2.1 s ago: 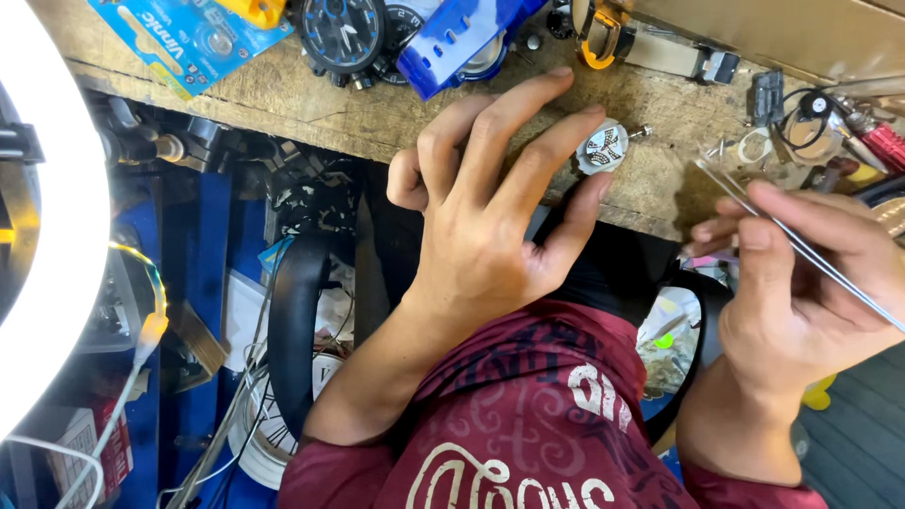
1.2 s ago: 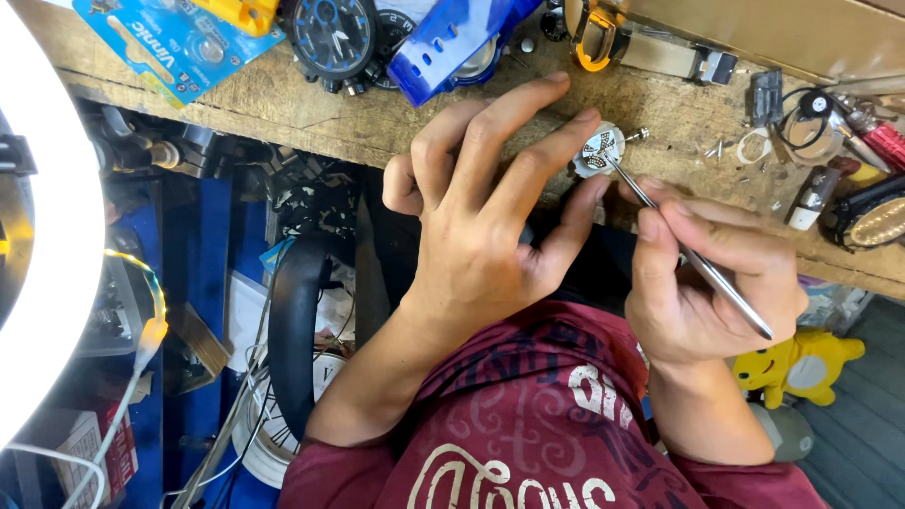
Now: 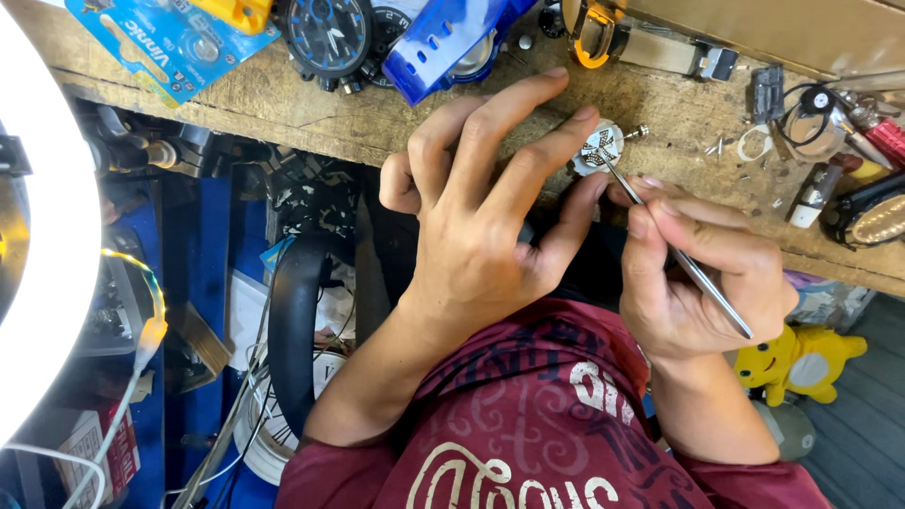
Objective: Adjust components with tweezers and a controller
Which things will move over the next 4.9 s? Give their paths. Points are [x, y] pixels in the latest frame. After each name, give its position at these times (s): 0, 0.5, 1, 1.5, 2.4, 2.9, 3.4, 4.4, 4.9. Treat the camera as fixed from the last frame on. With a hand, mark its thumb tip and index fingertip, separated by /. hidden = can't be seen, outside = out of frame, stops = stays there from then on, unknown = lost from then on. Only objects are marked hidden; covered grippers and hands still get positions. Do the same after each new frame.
metal tweezers: [677, 250] [874, 327] [699, 210] [795, 258] outside outside outside [766, 244] [694, 174]
watch movement with patterned dial and stem: [600, 147] [603, 151] [611, 159] [673, 179] [838, 508] outside outside [657, 219] [611, 176]
round white plastic movement holder: [597, 151] [599, 155] [605, 161] [613, 165] [613, 165] [613, 165] [613, 165] [613, 165] [599, 166]
left hand: [588, 163]/[591, 123] [598, 171]/[596, 129] [595, 170]/[611, 131] [649, 223]/[667, 142] outside outside outside [667, 300]/[679, 225] [606, 204]/[615, 144]
right hand: [645, 211]/[667, 214] [862, 259]/[839, 223] [644, 149]/[658, 120] [715, 181]/[745, 182] [890, 508]/outside outside [869, 486]/[886, 473] [701, 223]/[701, 223] [649, 168]/[657, 170]

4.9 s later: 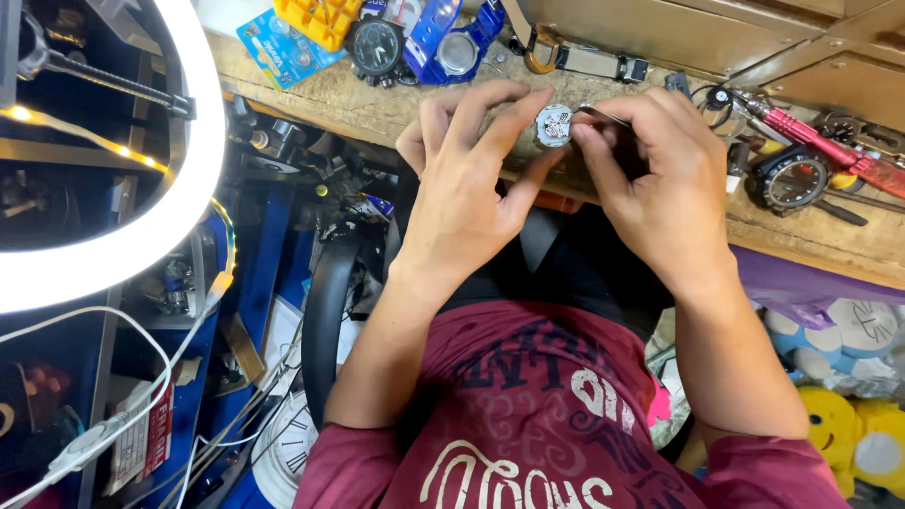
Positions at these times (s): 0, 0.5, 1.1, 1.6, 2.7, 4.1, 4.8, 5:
metal tweezers: [611, 122] [617, 112] [754, 155] [670, 170] [595, 133] hidden hidden hidden
watch movement with patterned dial and stem: [556, 126] [555, 123] [559, 124] [555, 118] [551, 105] stops
round white plastic movement holder: [553, 127] [555, 125] [560, 129] [557, 123] [553, 111] stops
left hand: [556, 149]/[551, 97] [552, 147]/[551, 108] [566, 137]/[566, 99] [564, 129]/[555, 97] [558, 119]/[542, 88] stops
right hand: [581, 120]/[587, 121] [588, 117]/[592, 108] [796, 156]/[767, 117] [649, 154]/[663, 154] [600, 130]/[595, 120] [605, 139]/[578, 126] stops

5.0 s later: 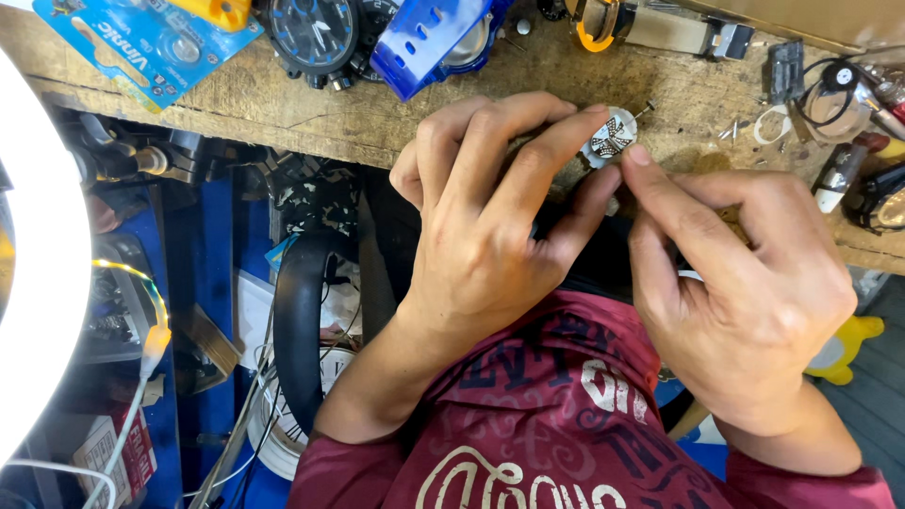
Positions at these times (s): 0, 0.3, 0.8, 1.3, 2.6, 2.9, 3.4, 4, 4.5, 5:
metal tweezers: hidden hidden [672, 162] [744, 165] [783, 200] [769, 195] [808, 208] [814, 207] [814, 207] [781, 179]
watch movement with patterned dial and stem: [611, 136] [610, 137] [614, 139] [615, 140] [666, 178] [665, 175] [665, 178] [662, 177] [658, 177] [635, 141]
left hand: [613, 153]/[601, 114] [611, 150]/[601, 116] [618, 158]/[602, 119] [612, 157]/[613, 120] [671, 205]/[707, 145] [674, 203]/[710, 143] [674, 205]/[712, 145] [675, 208]/[711, 142] [671, 207]/[705, 147] [624, 172]/[643, 90]
right hand: [666, 170]/[630, 156] [665, 172]/[629, 158] [689, 171]/[688, 143] [665, 118]/[673, 84] [687, 164]/[717, 167] [687, 165]/[711, 166] [707, 165]/[735, 162] [700, 167]/[733, 161] [695, 163]/[726, 161] [683, 129]/[699, 126]

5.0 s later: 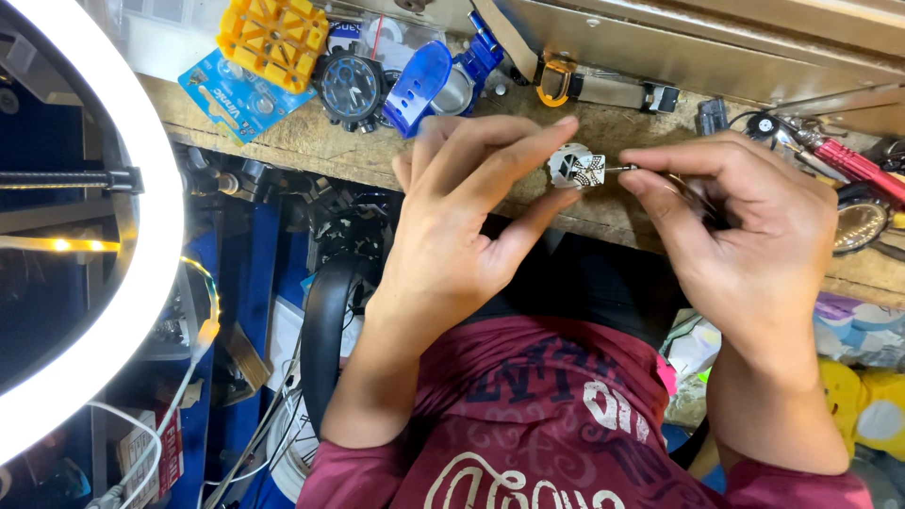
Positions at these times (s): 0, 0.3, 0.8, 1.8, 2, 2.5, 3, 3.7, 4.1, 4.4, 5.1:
metal tweezers: [699, 198] [686, 194] [688, 194] [621, 188] [613, 182] [608, 179] [624, 176] [647, 171] [656, 179] [668, 173] [671, 165]
left hand: [571, 190]/[571, 129] [564, 195]/[557, 136] [572, 191]/[564, 148] [582, 185]/[570, 139] [575, 178]/[574, 147] [566, 174]/[575, 146] [567, 170]/[575, 149] [566, 174]/[574, 145] [564, 167]/[572, 142] [577, 174]/[573, 142] [570, 173]/[571, 146]
right hand: [624, 161]/[632, 158] [616, 159]/[619, 155] [609, 158]/[612, 151] [625, 180]/[622, 172] [621, 173]/[614, 174] [624, 170]/[613, 166] [619, 171]/[608, 167] [659, 171]/[658, 161] [672, 181]/[665, 162] [684, 178]/[679, 159] [697, 170]/[680, 142]

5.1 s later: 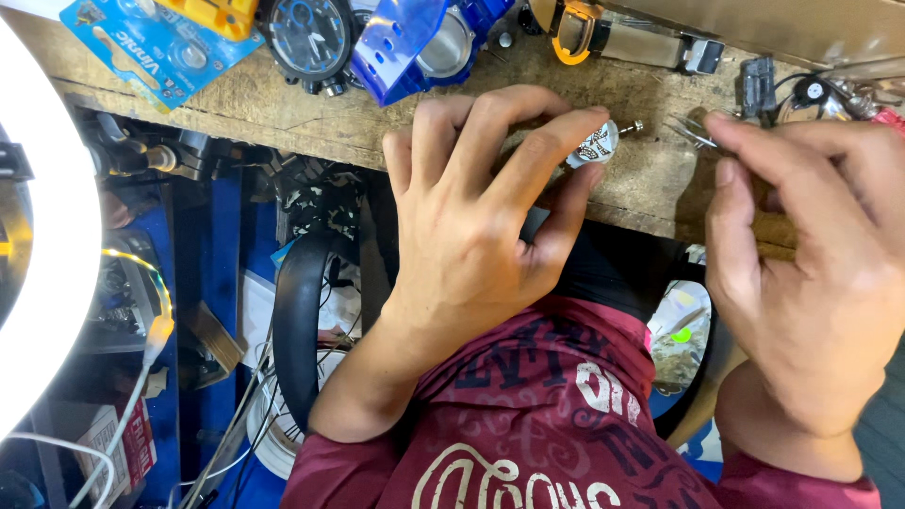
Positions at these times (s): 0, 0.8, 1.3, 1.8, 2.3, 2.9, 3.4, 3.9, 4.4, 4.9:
metal tweezers: [707, 141] [714, 158] [715, 167] [752, 227] [786, 247] [777, 270] [754, 282] [780, 283] [796, 288] [818, 301]
watch movement with patterned dial and stem: [597, 143] [593, 141] [597, 140] [630, 189] [646, 213] [668, 253] [670, 261] [675, 263] [680, 272] [694, 286]
left hand: [591, 152]/[597, 118] [576, 143]/[594, 116] [598, 161]/[596, 103] [638, 217]/[653, 150] [654, 244]/[676, 185] [679, 285]/[701, 230] [681, 297]/[710, 240] [690, 297]/[724, 242] [694, 305]/[730, 247] [693, 305]/[731, 254]
right hand: [739, 148]/[721, 113] [660, 127]/[674, 110] [643, 125]/[650, 117] [680, 175]/[695, 165] [698, 199]/[715, 189] [694, 245]/[713, 236] [688, 253]/[715, 246] [700, 250]/[720, 238] [720, 267]/[723, 250] [747, 297]/[751, 215]

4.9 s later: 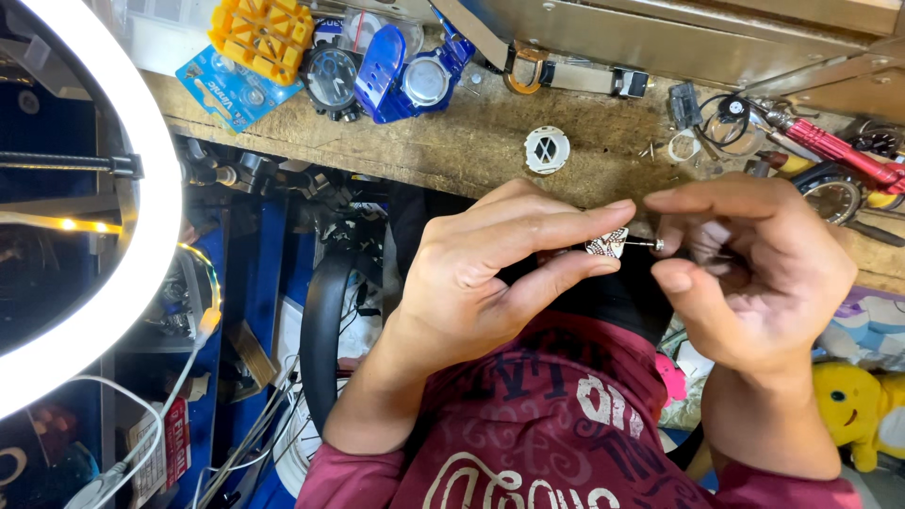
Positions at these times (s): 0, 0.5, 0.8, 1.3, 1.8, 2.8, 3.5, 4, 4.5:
metal tweezers: [718, 260] [709, 256] [721, 262] [719, 267] [715, 268] [707, 239] [657, 189] [646, 173] [645, 170]
watch movement with patterned dial and stem: [607, 243] [606, 244] [603, 242] [604, 244] [603, 244] [587, 200] [554, 152] [543, 148] [539, 147]
left hand: [612, 262]/[625, 213] [610, 264]/[622, 214] [610, 264]/[618, 213] [608, 264]/[618, 218] [606, 264]/[617, 222] [592, 224]/[594, 169] [533, 170]/[516, 114] [544, 176]/[529, 120] [543, 170]/[535, 127]
right hand: [660, 258]/[667, 197] [665, 239]/[656, 242] [660, 254]/[668, 215] [657, 243]/[663, 233] [652, 248]/[666, 237] [617, 203]/[642, 188] [589, 158]/[598, 149] [581, 147]/[585, 141] [589, 152]/[611, 111]

